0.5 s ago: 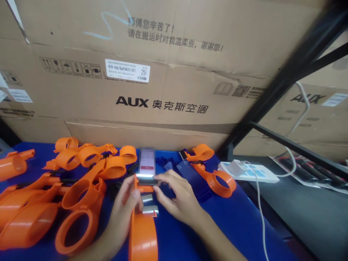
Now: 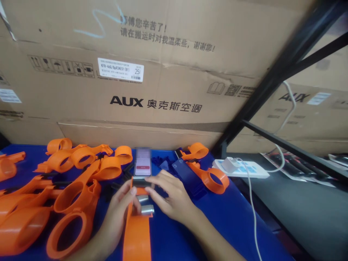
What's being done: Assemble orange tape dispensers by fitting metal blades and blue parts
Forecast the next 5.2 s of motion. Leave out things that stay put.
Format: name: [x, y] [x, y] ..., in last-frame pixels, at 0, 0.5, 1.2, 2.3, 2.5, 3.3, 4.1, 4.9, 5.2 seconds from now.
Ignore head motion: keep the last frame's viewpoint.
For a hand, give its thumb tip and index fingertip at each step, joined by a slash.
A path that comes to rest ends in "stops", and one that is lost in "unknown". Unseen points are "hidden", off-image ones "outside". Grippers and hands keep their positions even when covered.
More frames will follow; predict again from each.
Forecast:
orange tape dispenser body: [136, 228] [128, 230] [127, 233] [141, 220] [142, 221] [150, 220] [148, 220] [145, 233] [150, 223]
metal blade: [140, 178] [141, 179] [140, 178] [144, 168] [144, 169] [142, 169] [137, 170] hidden hidden
black roller: [141, 183] [141, 185] [140, 183] [145, 174] [146, 174] [143, 174] [138, 175] [144, 185] [150, 176]
small blue end cap: hidden hidden [167, 165] [166, 167] [162, 166] [156, 174] [148, 173] [154, 189] [155, 184]
left hand: [136, 186]/[140, 183] [134, 184]/[141, 189] [134, 181]/[139, 189] [141, 172]/[144, 177] [141, 172]/[144, 175] [148, 179]/[143, 168] [145, 176]/[143, 170] [158, 196]/[142, 165] [157, 189]/[152, 165]
right hand: [149, 190]/[144, 181] [166, 168]/[167, 154] [168, 167]/[164, 166] [167, 168]/[160, 162] [165, 168]/[162, 156] [157, 177]/[160, 178] [155, 181]/[151, 178] [156, 182]/[149, 167] [159, 180]/[159, 167]

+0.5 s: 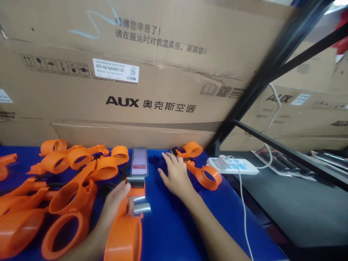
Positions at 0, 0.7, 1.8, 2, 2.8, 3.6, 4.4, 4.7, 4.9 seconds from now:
orange tape dispenser body: [124, 228] [123, 230] [137, 218] [138, 218] [145, 217] [144, 217] [141, 230] [146, 219] [144, 218]
metal blade: [136, 178] [135, 177] [140, 167] [140, 168] [138, 168] [133, 169] hidden hidden hidden
black roller: [136, 184] [136, 182] [141, 172] [141, 173] [138, 173] [134, 174] [140, 183] [145, 175] [146, 174]
small blue end cap: hidden [162, 164] [161, 166] [157, 164] [151, 172] [144, 172] [150, 186] [150, 182] [149, 181]
left hand: [130, 183]/[137, 188] [130, 180]/[135, 188] [137, 171]/[140, 176] [137, 171]/[140, 174] [144, 178]/[138, 167] [141, 174]/[139, 169] [153, 193]/[138, 164] [152, 187]/[147, 164] [151, 182]/[151, 168]
right hand: [161, 167]/[162, 153] [164, 166]/[160, 164] [162, 166]/[155, 160] [160, 167]/[157, 154] [152, 175]/[155, 176] [150, 179]/[147, 176] [151, 179]/[145, 166] [154, 178]/[154, 165] [152, 177]/[156, 167]

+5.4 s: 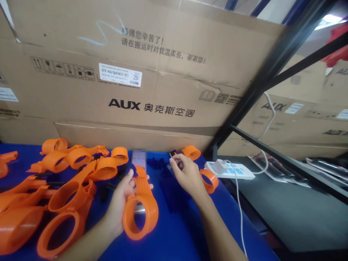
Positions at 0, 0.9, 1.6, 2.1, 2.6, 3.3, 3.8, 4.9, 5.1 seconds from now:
orange tape dispenser body: [140, 207] [145, 216] [144, 219] [150, 208] [155, 204] [137, 183] [133, 185] [162, 194] [166, 198]
small blue end cap: [132, 170] [140, 176] [138, 177] [137, 177] [137, 176] hidden hidden [143, 183] [143, 182]
translucent blue guard plate: hidden [172, 176] [157, 182] [155, 178] [155, 179] [158, 188] [156, 190] [163, 178] [159, 179]
left hand: [134, 169]/[146, 174] [144, 176]/[151, 181] [145, 176]/[154, 181] [143, 178]/[140, 172] [143, 176]/[140, 173] [145, 186]/[137, 167] [147, 183]/[136, 172] [143, 178]/[143, 173] [144, 178]/[146, 175]
right hand: [170, 159]/[171, 161] [173, 167]/[170, 165] [155, 178]/[152, 165] [156, 180]/[151, 167] [154, 181]/[147, 171] [154, 200]/[150, 170] [151, 205]/[147, 173] [162, 182]/[155, 169] [163, 177]/[159, 180]

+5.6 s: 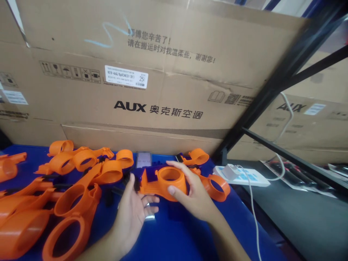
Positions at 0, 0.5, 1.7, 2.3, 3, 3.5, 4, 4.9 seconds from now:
orange tape dispenser body: [166, 183] [172, 169] [155, 192] [160, 187] [162, 187] [105, 237] [37, 240] [35, 247]
orange tape dispenser body: [77, 194] [77, 194] [74, 190] [81, 242] [86, 243] [92, 227] [100, 207] [151, 210]
metal blade: hidden [147, 149] [122, 167] [128, 162] [128, 164] hidden hidden hidden
black roller: hidden [151, 150] [129, 168] [134, 162] [134, 164] [86, 204] hidden hidden
translucent blue guard plate: [164, 171] [161, 158] [143, 170] [148, 168] [148, 169] hidden hidden hidden
left hand: [137, 173]/[150, 178] [173, 216]/[171, 211] [76, 200]/[74, 171] [73, 249]/[78, 212] [87, 260]/[94, 222] unknown
right hand: [169, 184]/[170, 161] [183, 160]/[175, 157] [170, 173]/[159, 168] [176, 168]/[164, 169] [177, 168]/[163, 167] [120, 211]/[118, 217] [73, 238]/[63, 240] [158, 176]/[144, 176]

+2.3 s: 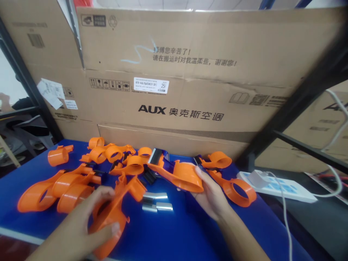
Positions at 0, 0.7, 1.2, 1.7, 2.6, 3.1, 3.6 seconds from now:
orange tape dispenser body: [181, 177] [182, 177] [136, 209] [90, 203] [88, 207] stops
orange tape dispenser body: [115, 214] [117, 217] [124, 203] [131, 186] [171, 200] [180, 194] [177, 196]
black roller: [156, 157] [156, 158] [119, 186] hidden hidden hidden hidden
left hand: [111, 216]/[113, 191] [119, 229]/[123, 202] unknown
right hand: [195, 164]/[183, 165] [196, 164]/[182, 163] [145, 195]/[142, 201] [110, 209]/[101, 210] [178, 171]/[164, 170] [193, 167]/[174, 163] [186, 166]/[183, 162]

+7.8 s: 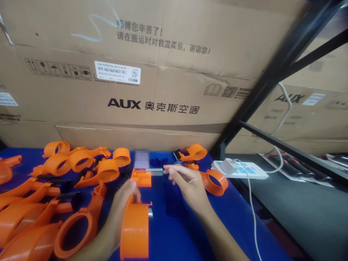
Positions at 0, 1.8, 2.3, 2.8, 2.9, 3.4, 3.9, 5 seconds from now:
orange tape dispenser body: [135, 219] hidden hidden hidden [137, 220] [146, 230] [137, 233] [138, 234]
metal blade: [156, 172] hidden hidden hidden [135, 168] [147, 177] [141, 180] [140, 181]
black roller: hidden hidden [137, 197] [156, 175] [160, 172] [149, 183] [141, 186] [141, 187]
right hand: [168, 169]/[164, 168] [142, 203]/[126, 188] [141, 202]/[134, 193] [156, 180]/[152, 173] [161, 178]/[158, 167] [156, 190]/[149, 176] [169, 171]/[167, 161] [157, 183]/[151, 176]

